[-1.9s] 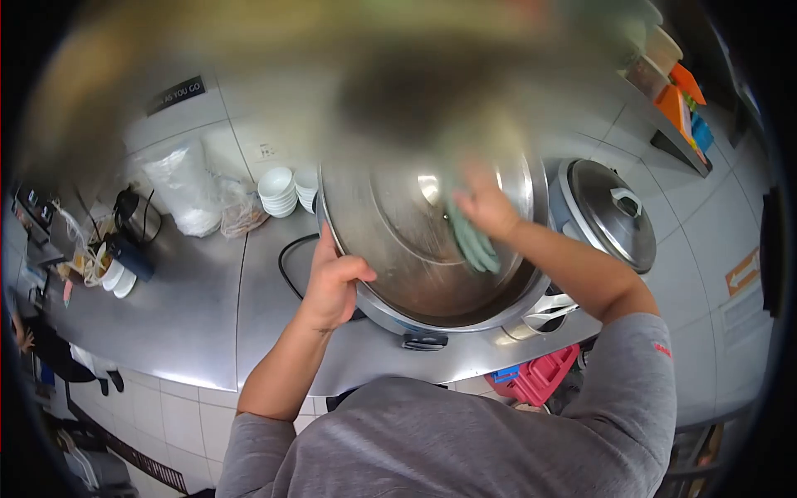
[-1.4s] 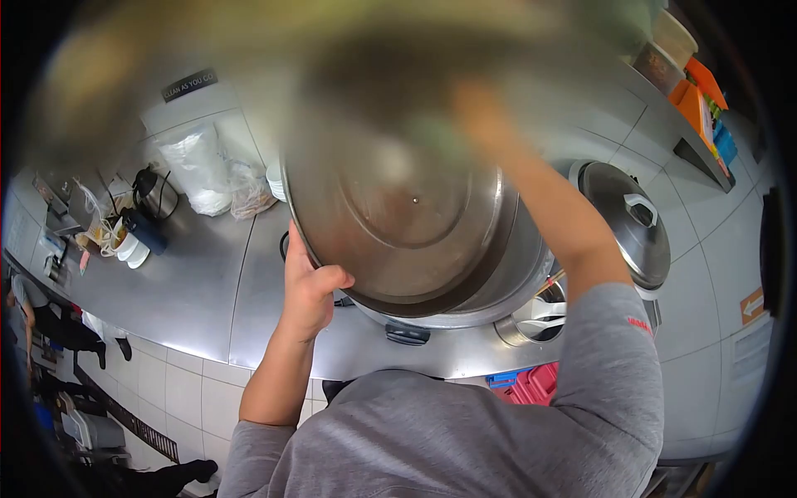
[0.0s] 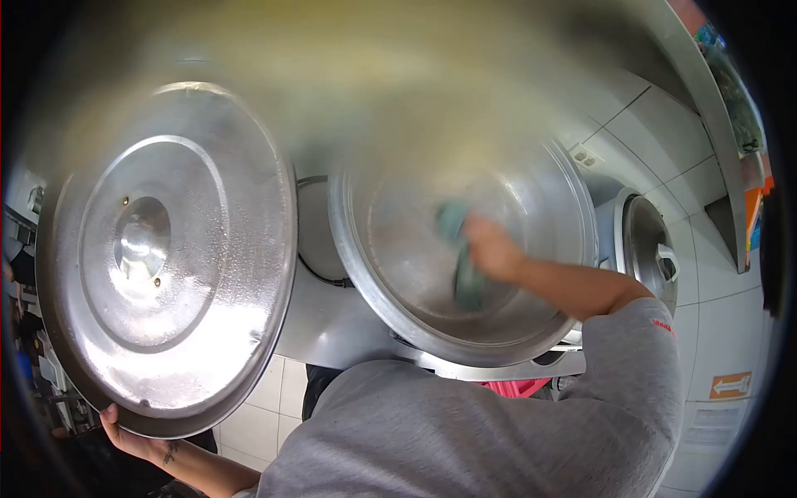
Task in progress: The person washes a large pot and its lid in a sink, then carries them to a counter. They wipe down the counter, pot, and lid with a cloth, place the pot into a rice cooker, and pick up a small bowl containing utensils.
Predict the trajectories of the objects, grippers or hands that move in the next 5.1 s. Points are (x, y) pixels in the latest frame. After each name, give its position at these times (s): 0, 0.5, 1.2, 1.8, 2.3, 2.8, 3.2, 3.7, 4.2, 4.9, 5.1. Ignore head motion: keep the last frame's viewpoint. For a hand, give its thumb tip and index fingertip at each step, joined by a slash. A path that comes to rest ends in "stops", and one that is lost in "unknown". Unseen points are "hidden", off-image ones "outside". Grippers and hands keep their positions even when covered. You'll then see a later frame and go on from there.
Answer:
large round metal lid: (154, 249) (164, 253) (176, 260) (457, 273) (466, 234) (460, 240) (457, 245) stops
green cleaning cloth: (463, 251) (492, 142) (521, 221) (640, 309) (465, 259) (543, 190) (388, 271) (196, 249) (184, 270) stops
black power cord with plug: (309, 264) (309, 264) (309, 264) (309, 264) (309, 264) (309, 264) (309, 264) (309, 264) (195, 253) (675, 171) hidden
left hand: (113, 407)/(106, 384) (108, 404)/(101, 377) (105, 393)/(100, 370) (328, 282)/(306, 196) (330, 245)/(312, 185) (330, 243)/(315, 186) (313, 216)/(305, 186) (175, 267)/(151, 245) (155, 302)/(151, 281) (165, 312)/(162, 293) (209, 291)/(204, 253)
right hand: (473, 250)/(464, 232) (528, 157)/(514, 145) (501, 264)/(499, 259) (677, 345)/(671, 307) (460, 339)/(469, 316) (530, 194)/(534, 187) (340, 252)/(331, 254) (253, 330)/(252, 297) (214, 157)/(219, 169) (706, 249)/(690, 217) unknown

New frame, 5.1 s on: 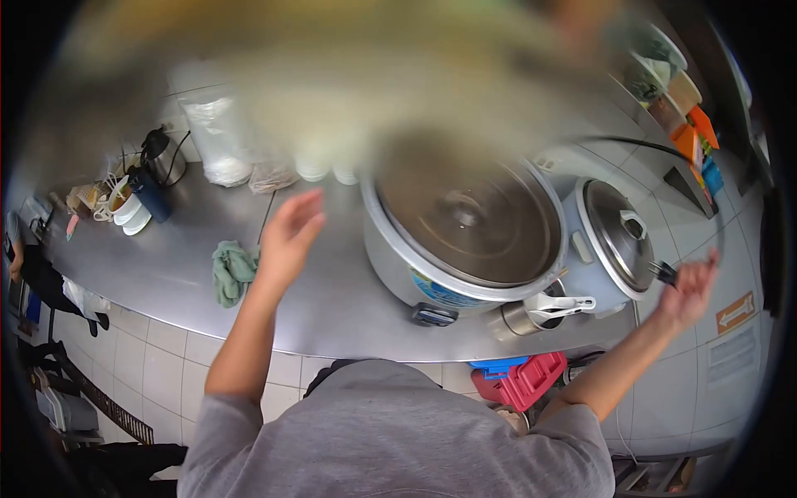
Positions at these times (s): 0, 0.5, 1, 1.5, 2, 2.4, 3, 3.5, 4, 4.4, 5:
green cleaning cloth: (233, 270) (233, 270) (233, 270) (242, 279) (263, 272) (355, 302) (253, 233) (464, 349) (266, 276) (349, 93) (243, 63)
black power cord with plug: (691, 168) (740, 317) (451, 244) (483, 219) stops
left hand: (322, 216)/(317, 194) (670, 208)/(656, 185) (412, 173)/(396, 172) (238, 249)/(217, 244) (234, 266)/(239, 263) (190, 264)/(183, 252) (171, 274)/(161, 265) (174, 273)/(167, 265) stops

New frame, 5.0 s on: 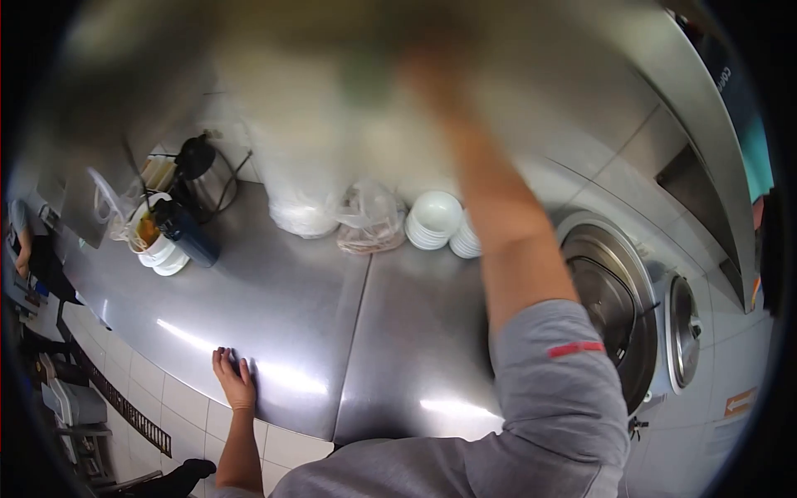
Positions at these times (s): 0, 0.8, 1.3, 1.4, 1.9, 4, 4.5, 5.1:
green cleaning cloth: (371, 77) (241, 110) (335, 355) (246, 366) (88, 307) hidden hidden hidden
left hand: (241, 361)/(227, 350) (232, 366)/(217, 356) (160, 435)/(154, 427) (141, 438)/(136, 431) (110, 400)/(109, 397) unknown
right hand: (398, 55)/(409, 31) (435, 71)/(448, 43) (329, 368)/(351, 346) (251, 391)/(263, 361) (103, 334)/(95, 309) (48, 290)/(50, 287) unknown

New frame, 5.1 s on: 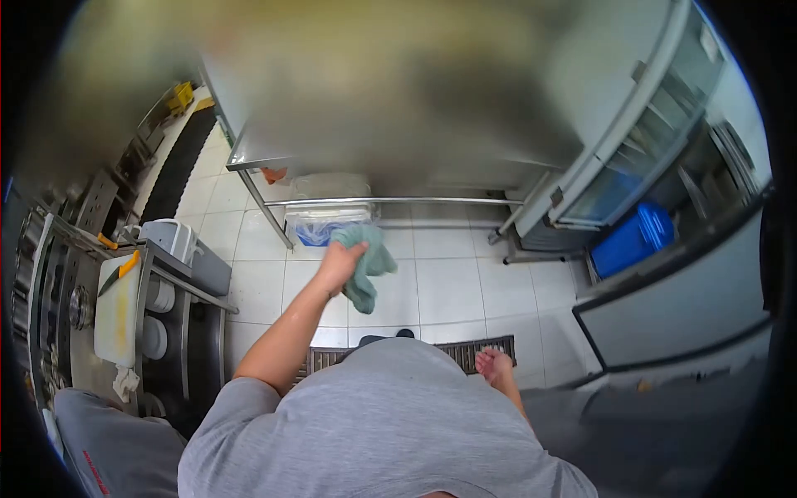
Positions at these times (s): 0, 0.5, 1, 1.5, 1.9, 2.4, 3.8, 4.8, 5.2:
green cleaning cloth: (364, 261) (286, 143) (400, 116) (423, 107) (441, 92) (464, 73) (456, 81) (462, 82) (472, 69)
left hand: (361, 241)/(363, 243) (291, 123)/(282, 132) (430, 117)/(425, 109) (435, 105)/(435, 105) (446, 79)/(447, 79) (460, 66)/(460, 66) (452, 76)/(455, 82) (453, 76)/(456, 78) (466, 65)/(465, 62)
right hand: (488, 347)/(484, 347) (450, 194)/(448, 192) (468, 194)/(467, 197) (470, 90)/(470, 82) (462, 63)/(457, 58) (466, 68)/(463, 69) (454, 74)/(455, 75) (469, 74)/(467, 76) (474, 62)/(470, 64)

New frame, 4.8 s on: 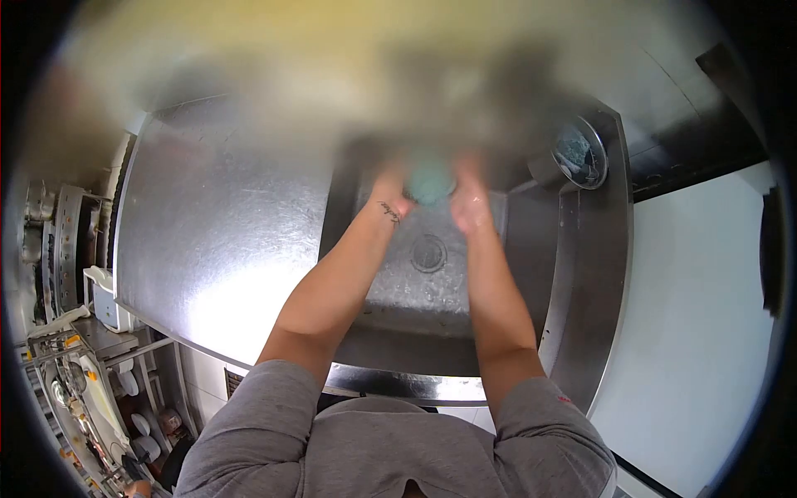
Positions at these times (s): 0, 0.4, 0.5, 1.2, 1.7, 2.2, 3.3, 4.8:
green cleaning cloth: (428, 179) (449, 190) (443, 220) (435, 239) (428, 255) (408, 327) outside outside
left hand: (410, 153)/(421, 156) (433, 167)/(430, 160) (444, 207)/(445, 203) (431, 328)/(431, 325) (430, 237)/(443, 239) (439, 365)/(439, 362) outside outside
right hand: (454, 161)/(459, 149) (469, 154)/(457, 151) (463, 168)/(451, 165) (388, 300)/(389, 300) (401, 293)/(415, 301) (381, 321)/(395, 313) (183, 484)/(175, 482) outside

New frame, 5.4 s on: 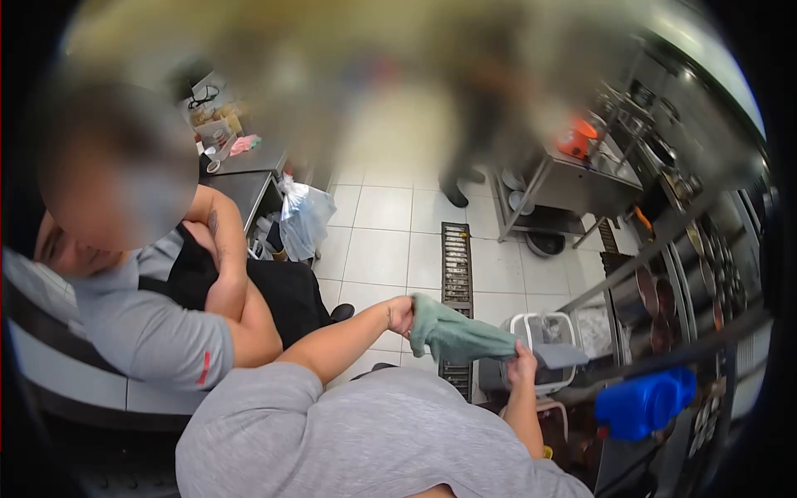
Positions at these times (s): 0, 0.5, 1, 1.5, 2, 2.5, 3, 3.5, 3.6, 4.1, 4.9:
green cleaning cloth: (458, 336) (433, 187) (299, 110) (306, 95) (328, 67) (320, 54) (352, 42) (359, 34) (362, 35) (365, 29) (368, 26)
left hand: (427, 300)/(436, 314) (401, 171)/(396, 166) (286, 103)/(273, 108) (317, 100)/(312, 89) (337, 70)/(332, 61) (326, 54)/(320, 52) (358, 44)/(353, 40) (365, 36)/(362, 33) (366, 37)/(365, 33) (368, 27)/(365, 28) (359, 27)/(357, 30)
right hand: (515, 340)/(516, 338) (465, 194)/(468, 197) (373, 112)/(371, 112) (433, 168)/(434, 171) (384, 80)/(386, 82) (422, 99)/(424, 101) (419, 62)/(420, 65) (399, 42)/(398, 44) (396, 40)/(396, 42) (370, 25)/(368, 24) (364, 26)/(365, 25)

